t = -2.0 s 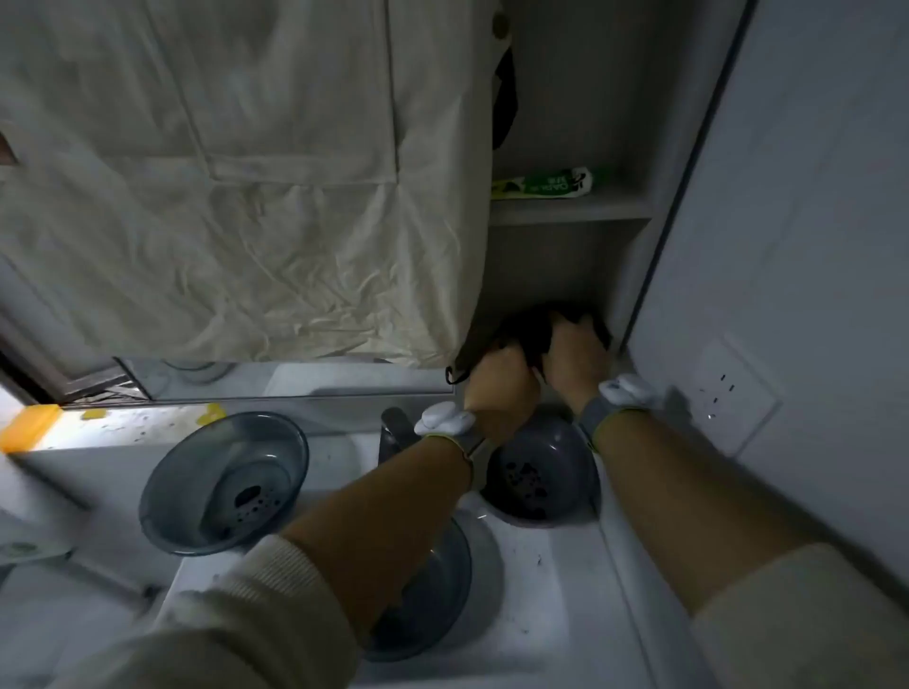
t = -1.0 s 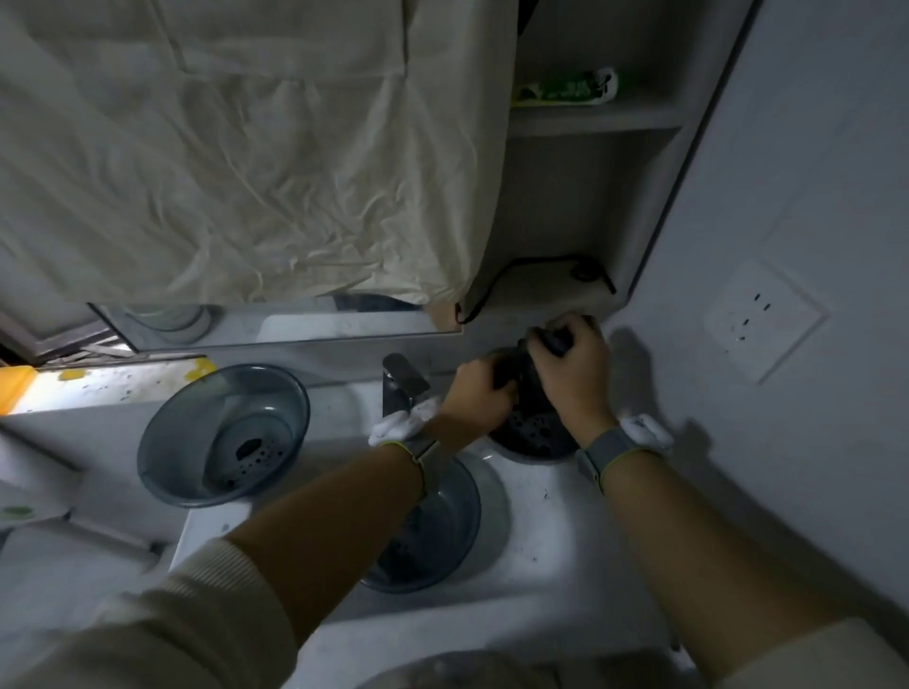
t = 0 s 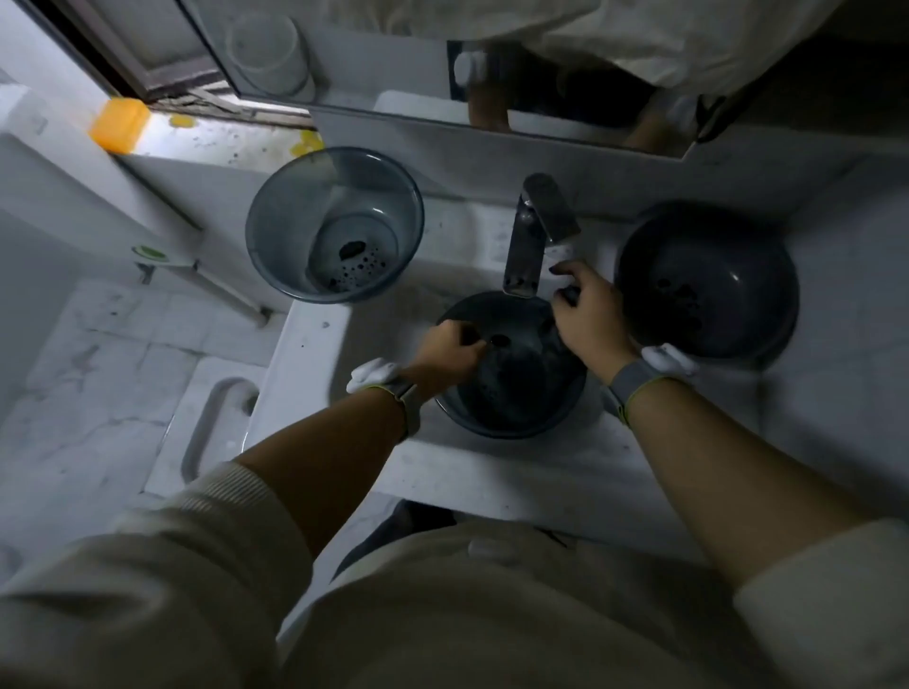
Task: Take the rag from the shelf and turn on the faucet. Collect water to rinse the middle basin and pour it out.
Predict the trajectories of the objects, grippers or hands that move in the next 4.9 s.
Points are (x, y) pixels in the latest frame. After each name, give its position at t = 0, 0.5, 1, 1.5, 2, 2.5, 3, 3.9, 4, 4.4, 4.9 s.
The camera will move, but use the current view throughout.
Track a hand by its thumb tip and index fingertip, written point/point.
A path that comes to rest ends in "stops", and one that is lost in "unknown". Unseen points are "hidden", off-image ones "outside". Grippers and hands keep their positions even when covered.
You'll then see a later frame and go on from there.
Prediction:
dark rag: (562, 305) (554, 333) (559, 335) (566, 337) (573, 353) (570, 365) (562, 381) (557, 432) (566, 427) (570, 419) (589, 382)
translucent blue-green basin: (508, 365) (508, 367) (507, 359) (505, 353) (490, 343) (488, 349) (489, 351) (489, 375) (495, 374) (496, 360) (507, 336)
left hand: (482, 344)/(477, 357) (448, 365)/(439, 373) (452, 370)/(451, 333) (442, 361)/(444, 351) (436, 367)/(428, 339) (432, 391)/(423, 357) (404, 377)/(411, 366) (398, 349)/(410, 349) (391, 338)/(413, 348) (398, 328)/(405, 352) (399, 306)/(401, 362)
right hand: (559, 292)/(553, 274) (562, 279)/(558, 237) (566, 269)/(572, 223) (567, 275)/(568, 206) (563, 279)/(568, 208) (582, 300)/(594, 241) (582, 356)/(576, 352) (564, 412)/(555, 411) (573, 406)/(562, 407) (575, 397)/(569, 400) (597, 364)/(589, 361)

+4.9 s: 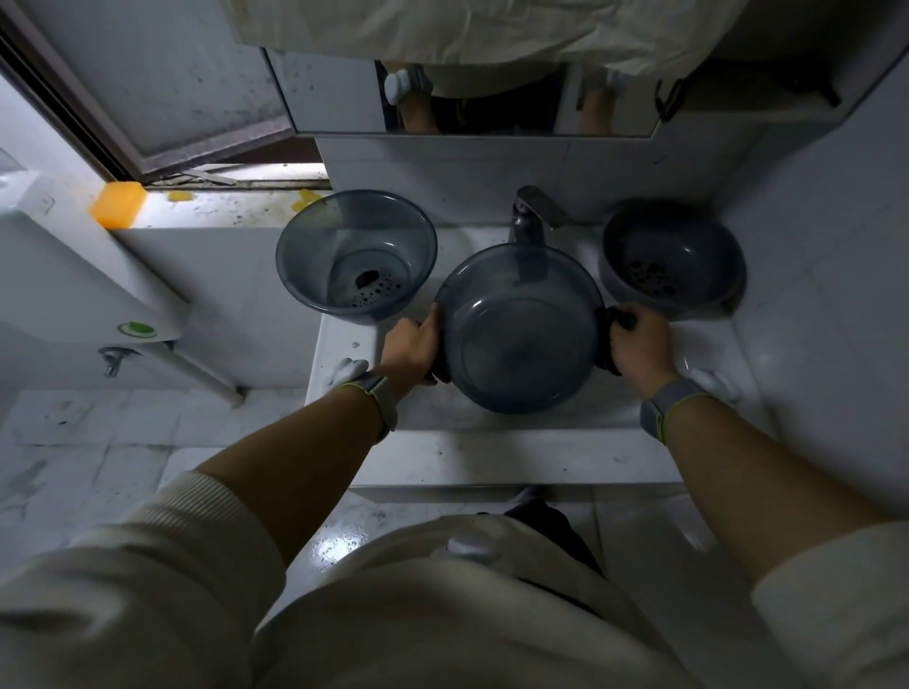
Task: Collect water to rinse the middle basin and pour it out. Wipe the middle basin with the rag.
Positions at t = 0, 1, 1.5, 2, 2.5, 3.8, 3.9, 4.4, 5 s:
dark rag: (609, 338) (604, 346) (498, 347) (478, 364) (530, 392) (642, 408) (649, 431) (713, 449) (607, 345)
translucent blue-green basin: (520, 328) (518, 371) (530, 373) (534, 384) (535, 359) (736, 410) (737, 420) (735, 415) (732, 403)
left hand: (436, 301)/(441, 357) (452, 349)/(458, 358) (463, 343)/(476, 337) (469, 348)/(480, 332) (466, 329)/(487, 304) (642, 360)/(644, 346) (642, 368)/(645, 353) (642, 383)/(644, 365) (542, 341)/(541, 344)
right hand: (614, 319)/(605, 321) (598, 312)/(615, 322) (487, 344)/(494, 316) (498, 376)/(493, 366) (536, 389)/(547, 389) (644, 409)/(638, 400) (654, 432)/(660, 436) (750, 434)/(755, 444) (605, 349)/(619, 336)

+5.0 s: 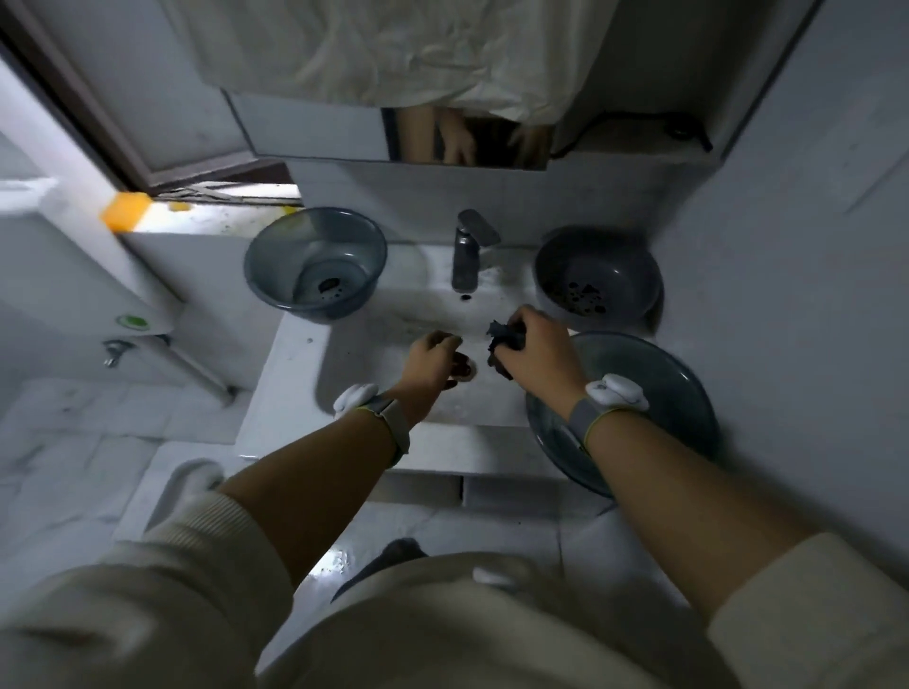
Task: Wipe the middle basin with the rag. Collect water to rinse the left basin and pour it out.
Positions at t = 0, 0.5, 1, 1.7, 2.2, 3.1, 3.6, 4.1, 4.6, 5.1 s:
dark rag: (503, 344) (377, 319) (375, 306) (433, 299) (477, 273) (482, 264) (486, 259) (480, 265) (490, 299) (473, 317)
translucent blue-gray basin: (315, 263) (315, 263) (313, 260) (410, 327) (448, 336) (453, 338) (453, 338) (444, 330) (433, 346) (408, 349)
left hand: (457, 340)/(461, 345) (327, 316)/(340, 339) (298, 303)/(300, 315) (357, 326)/(368, 337) (396, 340)/(399, 336) (404, 348)/(408, 345) (401, 344)/(406, 347) (394, 344)/(397, 345) (382, 346)/(384, 342) (355, 346)/(365, 351)
right hand: (501, 347)/(514, 336) (374, 320)/(385, 308) (372, 307)/(384, 300) (427, 294)/(437, 295) (478, 273)/(472, 245) (481, 264)/(481, 236) (484, 261)/(495, 231) (480, 267)/(481, 226) (488, 300)/(504, 290) (475, 320)/(482, 333)

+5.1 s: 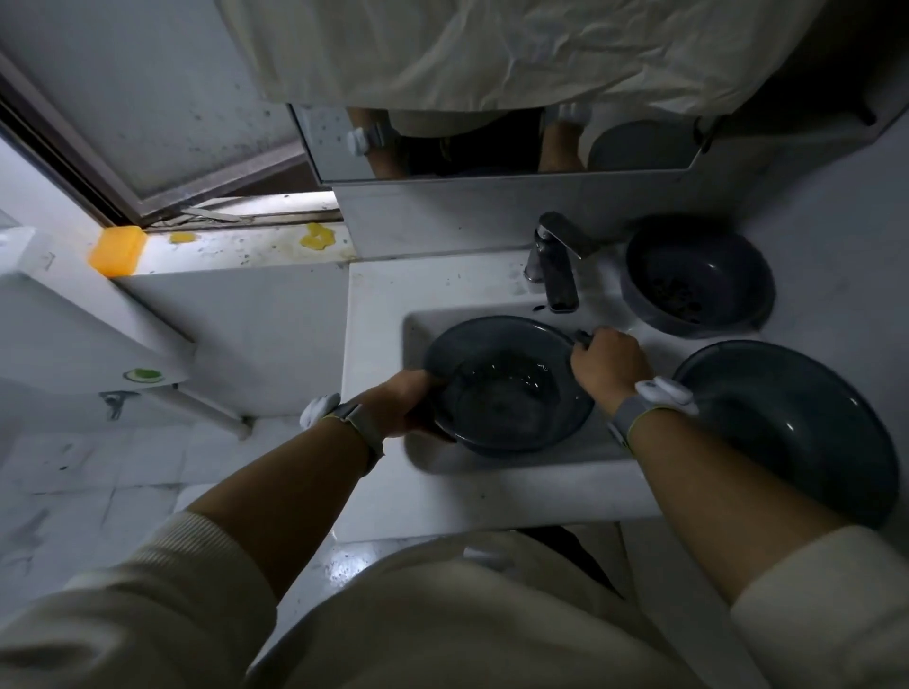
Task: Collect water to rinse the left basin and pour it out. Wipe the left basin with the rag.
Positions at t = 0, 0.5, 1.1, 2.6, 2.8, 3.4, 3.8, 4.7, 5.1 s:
dark rag: (581, 341) (563, 352) (547, 355) (553, 331) (536, 324) (445, 314) (413, 345) (415, 365) (430, 298)
translucent blue-gray basin: (507, 385) (488, 367) (471, 343) (467, 302) (450, 316) (466, 342) (472, 329) (456, 323) (456, 335)
left hand: (448, 390)/(456, 392) (437, 395)/(438, 361) (407, 367)/(407, 328) (394, 333)/(382, 285) (391, 348)/(377, 301) (402, 364)/(404, 320) (403, 346)/(407, 301) (388, 352)/(385, 294) (389, 352)/(388, 300)
right hand: (585, 344)/(594, 357) (572, 349)/(571, 337) (552, 353)/(559, 336) (548, 332)/(561, 321) (531, 320)/(544, 308) (448, 352)/(439, 309) (432, 365)/(408, 342) (434, 376)/(418, 356) (445, 307)/(432, 293)

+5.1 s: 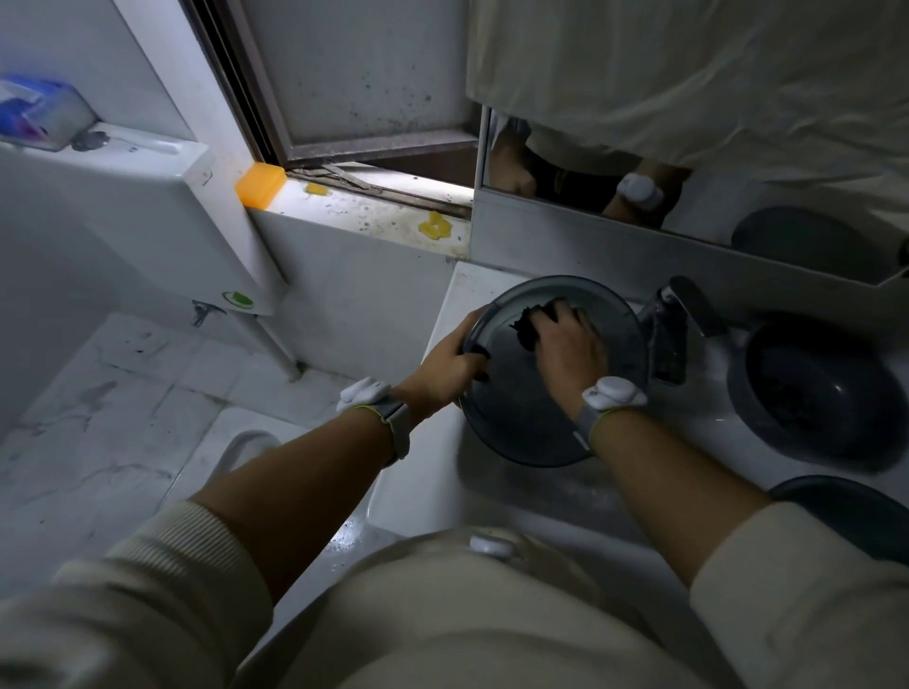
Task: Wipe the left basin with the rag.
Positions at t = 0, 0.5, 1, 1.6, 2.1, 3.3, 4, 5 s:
dark rag: (534, 324) (525, 384) (525, 345) (573, 351) (690, 429) (839, 590) outside outside
translucent blue-gray basin: (552, 371) (554, 355) (584, 380) (620, 404) (744, 459) outside outside (895, 620)
left hand: (483, 365)/(497, 313) (480, 364)/(494, 300) (501, 388)/(518, 319) (526, 408)/(538, 333) (621, 443)/(636, 353) (890, 525)/(873, 488) (810, 513)/(823, 533) (777, 536)/(785, 496)
right hand: (546, 338)/(538, 320) (537, 405)/(538, 385) (532, 365)/(527, 334) (560, 358)/(570, 337) (732, 436)/(716, 456) (855, 605)/(869, 620) outside outside

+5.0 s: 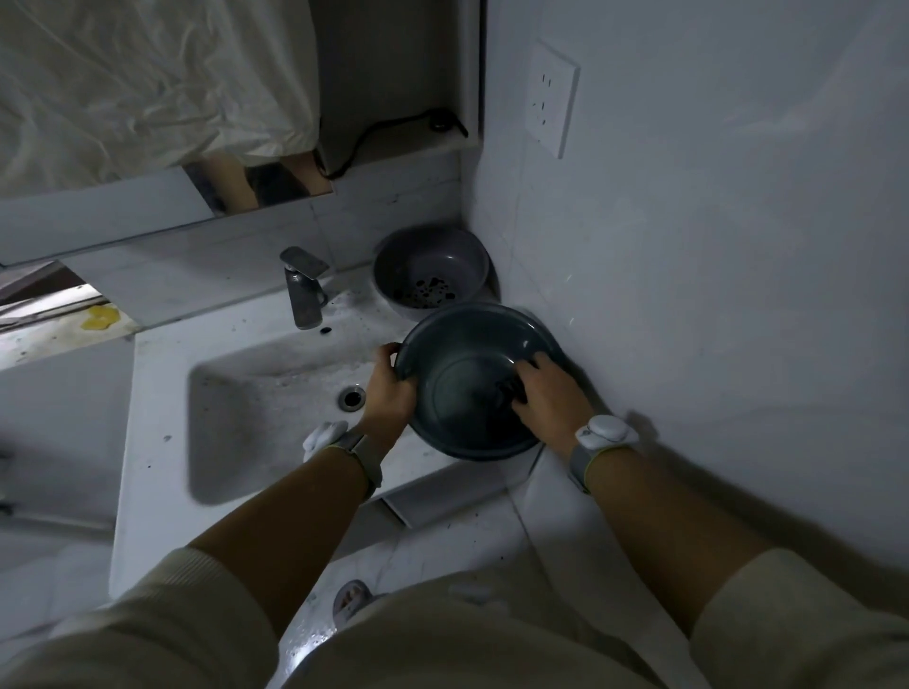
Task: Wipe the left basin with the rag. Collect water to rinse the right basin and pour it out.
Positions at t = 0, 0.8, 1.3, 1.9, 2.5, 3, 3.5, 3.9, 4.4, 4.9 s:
dark rag: (511, 386) (486, 348) (442, 281) (438, 260) (438, 235) (431, 240) (338, 313) (289, 342) (324, 345) (336, 305)
small dark gray basin: (430, 269) (430, 269) (430, 269) (421, 264) (408, 242) (385, 263) (309, 360) (248, 410) (256, 412) (288, 383)
left hand: (413, 378)/(406, 350) (407, 359)/(410, 366) (384, 312)/(384, 319) (379, 271)/(374, 273) (368, 262)/(365, 252) (353, 297)/(353, 286) (235, 374)/(266, 372) (150, 404)/(198, 407) (177, 415)/(200, 418) (222, 381)/(237, 385)
right hand: (520, 400)/(519, 377) (490, 354)/(496, 341) (442, 290)/(449, 285) (439, 268)/(444, 258) (438, 244)/(444, 232) (435, 250)/(439, 233) (342, 324)/(342, 304) (289, 355)/(294, 340) (323, 335)/(320, 338) (337, 303)/(337, 288)

